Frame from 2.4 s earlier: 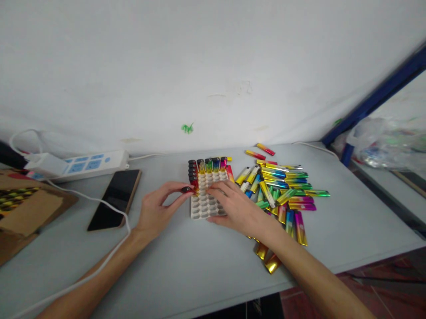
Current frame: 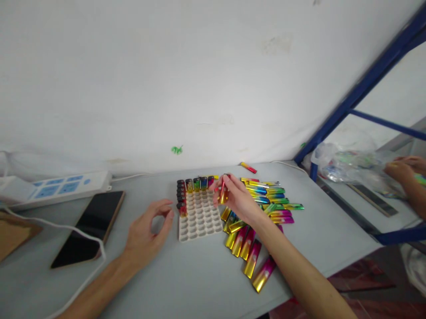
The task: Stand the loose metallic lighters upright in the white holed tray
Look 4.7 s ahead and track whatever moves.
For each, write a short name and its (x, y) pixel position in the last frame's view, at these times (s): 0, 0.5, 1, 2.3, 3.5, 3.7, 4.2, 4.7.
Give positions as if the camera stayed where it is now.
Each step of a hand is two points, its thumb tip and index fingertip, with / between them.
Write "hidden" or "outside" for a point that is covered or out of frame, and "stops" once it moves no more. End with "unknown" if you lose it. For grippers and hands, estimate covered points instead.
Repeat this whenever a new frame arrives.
red and gold lighter: (223, 192) (219, 190) (224, 200) (173, 217) (182, 215) stops
red and gold lighter: (218, 193) (218, 193) (218, 193) (218, 193) (218, 193) (218, 195) (221, 196) (188, 236)
left hand: (170, 213)/(171, 207) (172, 212)/(173, 208) (171, 212)/(173, 208) (177, 217)/(177, 215) (184, 219)/(182, 211) (185, 219)/(183, 211) (175, 222)/(179, 211) (178, 237)/(186, 238)
right hand: (223, 176)/(220, 184) (210, 189)/(225, 209) (212, 198)/(221, 212) (213, 197)/(212, 196) (215, 190)/(216, 192) (217, 187)/(217, 183) (219, 187)/(220, 184) (201, 220)/(201, 211)

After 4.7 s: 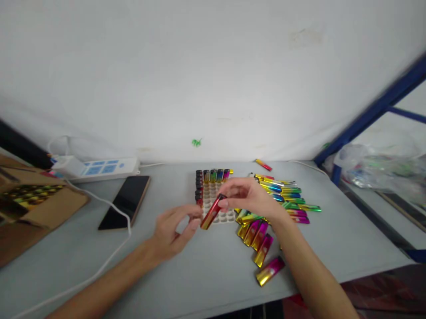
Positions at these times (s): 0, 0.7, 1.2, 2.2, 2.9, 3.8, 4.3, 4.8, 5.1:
red and gold lighter: (212, 212) (187, 216) (172, 199) (178, 203) (191, 201) (201, 205) stops
red and gold lighter: (264, 165) (264, 165) (264, 165) (264, 165) (264, 165) (264, 165) (262, 164) (261, 163) (248, 166)
left hand: (198, 217)/(203, 220) (197, 196)/(189, 225) (170, 180)/(179, 202) (184, 188)/(177, 211) (195, 198)/(195, 197) (200, 208)/(200, 203) (198, 210)/(198, 193) (187, 201)/(189, 188) (187, 200)/(188, 188)
right hand: (219, 205)/(218, 198) (221, 194)/(223, 195) (214, 227)/(212, 202) (214, 227)/(212, 204) (214, 226)/(212, 204) (212, 226)/(213, 202) (249, 168)/(247, 164) (259, 164)/(261, 165) (246, 164)/(246, 166)

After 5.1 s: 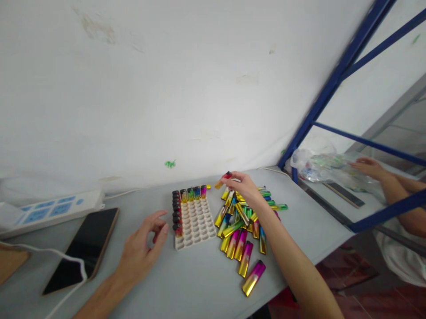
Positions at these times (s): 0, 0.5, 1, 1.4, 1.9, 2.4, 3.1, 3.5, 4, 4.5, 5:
red and gold lighter: (223, 181) (208, 203) (180, 239) (174, 249) (155, 238) (153, 232) (176, 234) (178, 236) (180, 231) (180, 236) (180, 236)
left hand: (166, 227)/(166, 214) (155, 223)/(159, 228) (160, 249)/(181, 251) (173, 227)/(177, 258) (160, 217)/(155, 250) (146, 215)/(161, 228) (178, 236)/(179, 231) (179, 240)/(182, 234) (178, 238)/(185, 222) (176, 236)/(178, 213) (170, 228)/(175, 209)
right hand: (221, 179)/(222, 181) (204, 196)/(203, 202) (172, 250)/(183, 232) (171, 252)/(179, 233) (196, 221)/(201, 224) (193, 234)/(198, 225) (196, 248)/(196, 229) (196, 249)/(196, 228) (204, 222)/(205, 213) (241, 189)/(245, 188) (240, 186)/(243, 186)

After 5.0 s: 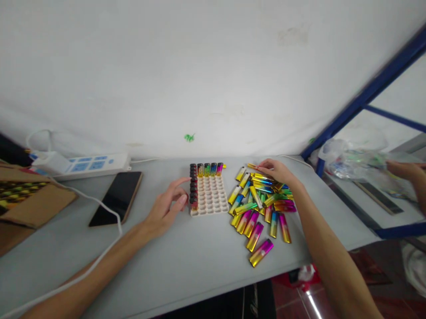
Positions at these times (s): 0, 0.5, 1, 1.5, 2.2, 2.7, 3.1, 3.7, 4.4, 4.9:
red and gold lighter: (258, 167) (239, 156) (220, 186) (219, 183) (214, 184) (198, 203) (193, 210) stops
left hand: (186, 195)/(191, 179) (185, 193)/(190, 180) (187, 195)/(192, 182) (186, 195)/(190, 182) (184, 192)/(187, 186) (199, 206)/(197, 201) (195, 210)/(198, 209) (189, 215)/(197, 209) (195, 215)/(204, 196) (196, 213)/(201, 188)
right hand: (256, 168)/(259, 170) (247, 152)/(246, 148) (219, 171)/(216, 175) (214, 174)/(219, 193) (206, 187)/(206, 194) (196, 212)/(202, 202) (222, 178)/(221, 182) (219, 180)/(218, 184) (243, 165)/(242, 168) (256, 160)/(256, 161)

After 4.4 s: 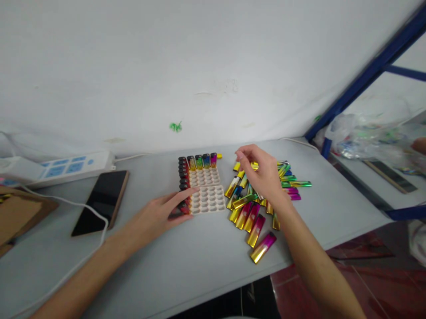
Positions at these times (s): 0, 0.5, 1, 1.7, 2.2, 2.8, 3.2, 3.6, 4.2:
silver and gold lighter: (238, 165) (238, 165) (238, 165) (236, 161) (226, 165) (219, 174) (215, 182) (211, 170) (195, 168)
left hand: (189, 213)/(197, 191) (190, 210)/(193, 184) (189, 214)/(192, 182) (181, 209)/(184, 180) (178, 208)/(182, 181) (178, 208)/(182, 183) (178, 208)/(181, 182) (180, 207)/(185, 182) (183, 206)/(189, 182)
right hand: (238, 154)/(236, 158) (253, 147)/(253, 148) (247, 160)/(246, 156) (230, 167)/(232, 154) (221, 172)/(219, 151) (207, 172)/(224, 191) (205, 186)/(222, 197) (207, 172)/(209, 181) (195, 170)/(199, 173)

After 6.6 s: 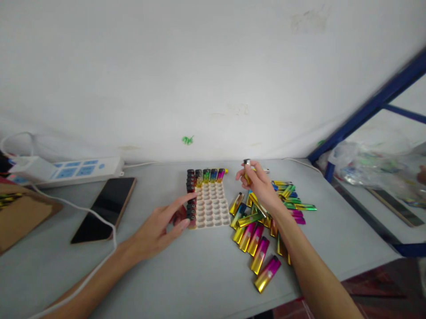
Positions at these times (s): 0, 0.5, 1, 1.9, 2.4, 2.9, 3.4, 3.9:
silver and gold lighter: (248, 173) (238, 183) (232, 179) (202, 185) stops
silver and gold lighter: (264, 171) (264, 171) (264, 171) (264, 171) (264, 171) (261, 171) (255, 163) (229, 182)
right hand: (244, 165)/(243, 167) (228, 181)/(239, 197) (225, 179)/(228, 189) (200, 182)/(205, 188) (199, 186)/(204, 187) (263, 171)/(261, 168) (255, 165)/(257, 163) (225, 168)/(222, 176)

